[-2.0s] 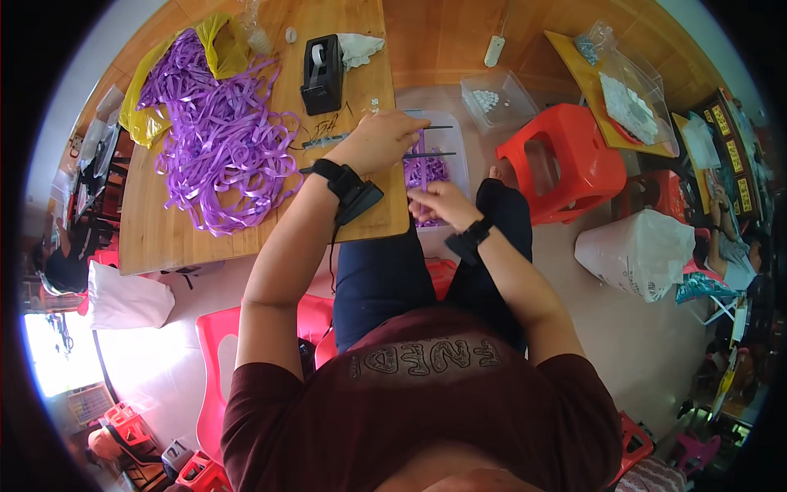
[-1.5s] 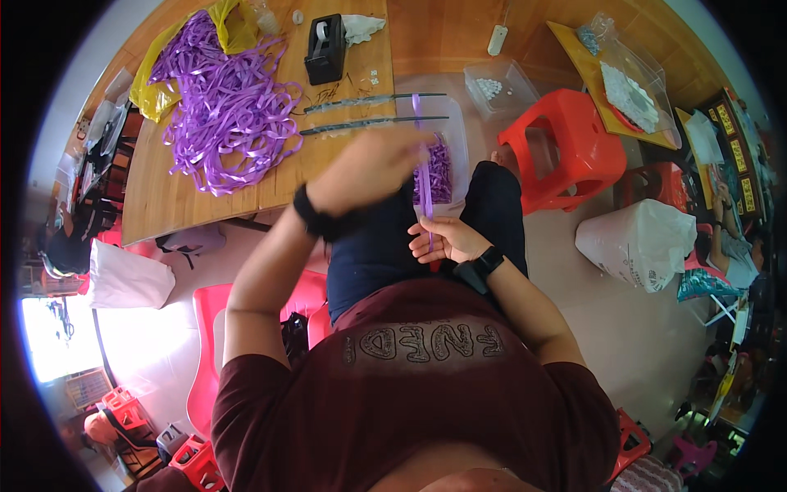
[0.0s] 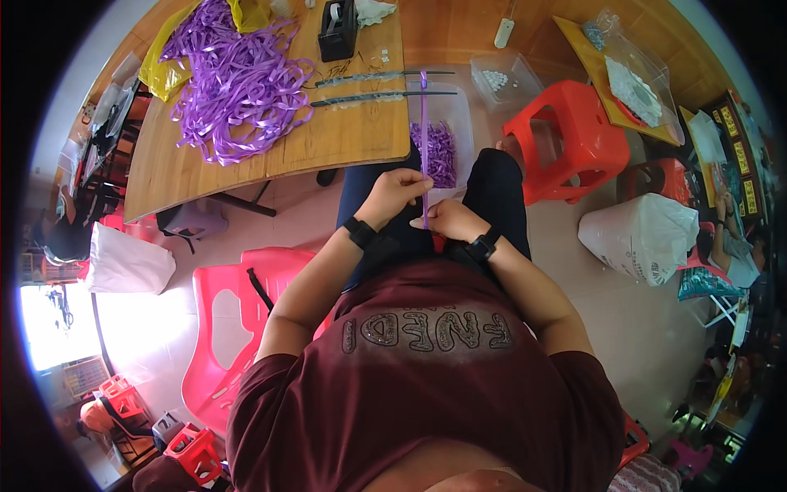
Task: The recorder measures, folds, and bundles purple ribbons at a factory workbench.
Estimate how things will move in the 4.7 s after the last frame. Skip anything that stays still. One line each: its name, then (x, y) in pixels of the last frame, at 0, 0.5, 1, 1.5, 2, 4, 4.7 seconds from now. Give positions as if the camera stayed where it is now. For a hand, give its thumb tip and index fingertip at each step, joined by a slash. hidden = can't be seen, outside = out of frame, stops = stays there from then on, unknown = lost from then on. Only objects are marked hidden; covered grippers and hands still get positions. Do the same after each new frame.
purple satin ribbon: (425, 150) (425, 147) (427, 115) (431, 142) (434, 150) (426, 110) (429, 91)
left hand: (429, 189)/(429, 187) (431, 164)/(430, 169) (437, 163)/(433, 170) (439, 189)/(433, 196) (439, 241)/(441, 237) (423, 75)/(421, 77) (422, 74)/(421, 76)
right hand: (414, 224)/(434, 231) (419, 225)/(438, 235) (427, 126)/(425, 125) (429, 113)/(424, 113) (437, 124)/(434, 115) (423, 145)/(424, 149) (430, 135)/(429, 129)

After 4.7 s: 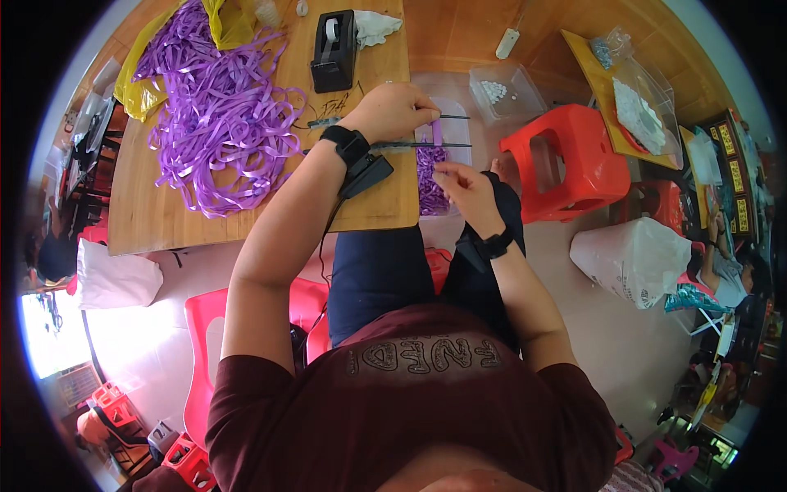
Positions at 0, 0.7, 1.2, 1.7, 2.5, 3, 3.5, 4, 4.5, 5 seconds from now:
purple satin ribbon: (438, 134) (437, 134) (433, 140) (439, 167) (437, 113) (436, 118) (438, 131) stops
left hand: (432, 115)/(429, 114) (434, 115)/(431, 114) (433, 116)/(429, 114) (433, 113)/(430, 111) (416, 71)/(414, 70) (434, 93)/(427, 89) (432, 115)/(428, 113) (432, 116)/(428, 116) (431, 116)/(426, 115) (434, 128)/(424, 150)
right hand: (435, 180)/(433, 171) (429, 152)/(430, 145) (426, 174)/(427, 173) (440, 240)/(438, 230) (438, 100)/(435, 76) (434, 101)/(434, 79) (449, 108)/(436, 105) (441, 146)/(429, 140) (428, 151)/(421, 157) (434, 151)/(424, 157)

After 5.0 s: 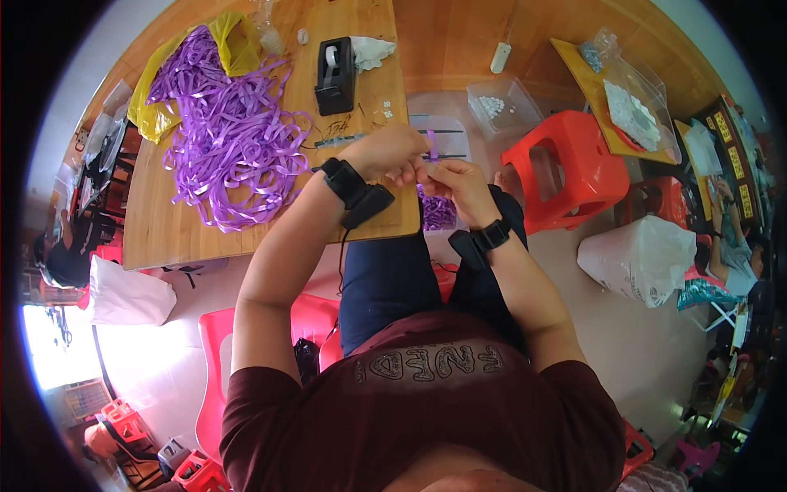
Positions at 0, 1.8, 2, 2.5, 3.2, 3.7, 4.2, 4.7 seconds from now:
left hand: (432, 142)/(423, 164) (444, 162)/(440, 177) (441, 163)/(438, 175) (439, 164)/(433, 173) (437, 166)/(433, 174) stops
right hand: (433, 164)/(425, 170) (423, 114)/(427, 119) (440, 137)/(442, 138) (439, 144)/(445, 123) (447, 143)/(435, 151) (453, 141)/(444, 150) (435, 147)/(421, 148) (437, 132)/(422, 144)

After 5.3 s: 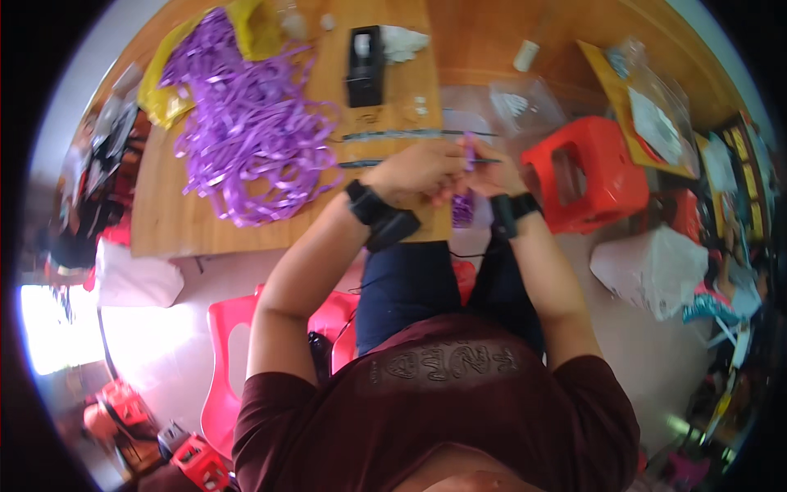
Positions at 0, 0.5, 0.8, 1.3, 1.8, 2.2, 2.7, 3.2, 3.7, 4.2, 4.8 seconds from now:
purple satin ribbon: hidden hidden hidden (382, 145) (425, 149) (459, 166) (532, 176) (518, 177) (518, 179) (519, 187) (486, 143)
left hand: (468, 169)/(473, 173) (287, 133)/(284, 129) (270, 120)/(267, 116) (417, 64)/(433, 68) (341, 98)/(363, 139) (436, 186)/(437, 213) (503, 201)/(503, 211) (517, 171)/(519, 182) (512, 178)/(510, 170) (513, 218)/(515, 194) (472, 137)/(482, 127)
right hand: (485, 139)/(467, 143) (492, 153)/(489, 148) (527, 151)/(527, 140) (413, 143)/(407, 107) (455, 186)/(444, 184) (506, 174)/(500, 152) (564, 164)/(558, 146) (530, 169)/(528, 149) (524, 186)/(510, 162) (523, 163)/(521, 155) (478, 130)/(469, 119)

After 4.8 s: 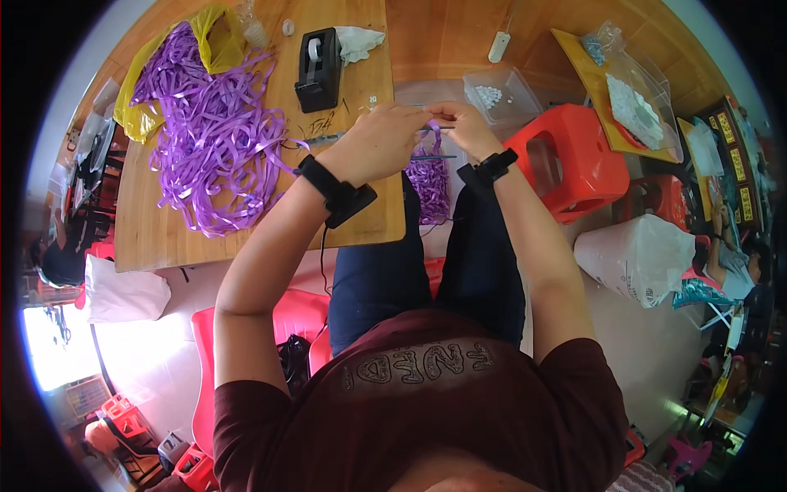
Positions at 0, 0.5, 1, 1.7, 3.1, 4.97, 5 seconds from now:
purple satin ribbon: (437, 138) (427, 180) (427, 201) (426, 205) (427, 201) (418, 111) (417, 112)
left hand: (417, 133)/(428, 122) (412, 139)/(426, 122) (433, 264)/(436, 254) (416, 267)/(416, 257) (430, 260)/(422, 259) (381, 156)/(372, 99) (375, 137)/(369, 87)
right hand: (430, 124)/(421, 114) (414, 225)/(418, 234) (412, 276)/(414, 285) (416, 277)/(420, 287) (425, 157)/(419, 155) (418, 91)/(411, 82) (416, 90)/(412, 81)

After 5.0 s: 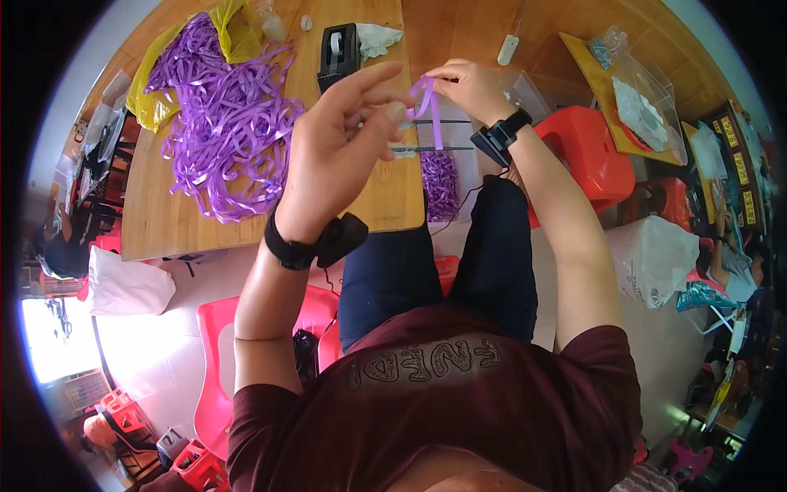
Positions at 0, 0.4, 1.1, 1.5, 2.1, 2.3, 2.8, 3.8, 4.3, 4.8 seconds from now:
purple satin ribbon: (433, 107) (438, 135) (438, 140) (438, 139) (438, 175) (442, 176) (438, 139) stops
left hand: (405, 119)/(398, 74) (437, 112)/(433, 109) (439, 123)/(432, 122) (440, 122)/(433, 120) (436, 119)/(431, 118) (437, 119)/(431, 119) (432, 96)/(428, 97) (434, 118)/(430, 117) (434, 121)/(429, 121) (434, 134)/(419, 150)
right hand: (433, 85)/(429, 77) (431, 131)/(435, 142) (427, 157)/(432, 149) (423, 150)/(426, 148) (434, 242)/(425, 241) (442, 246)/(427, 236) (459, 155)/(452, 136) (447, 110)/(439, 111) (437, 152)/(427, 146) (440, 156)/(435, 164)

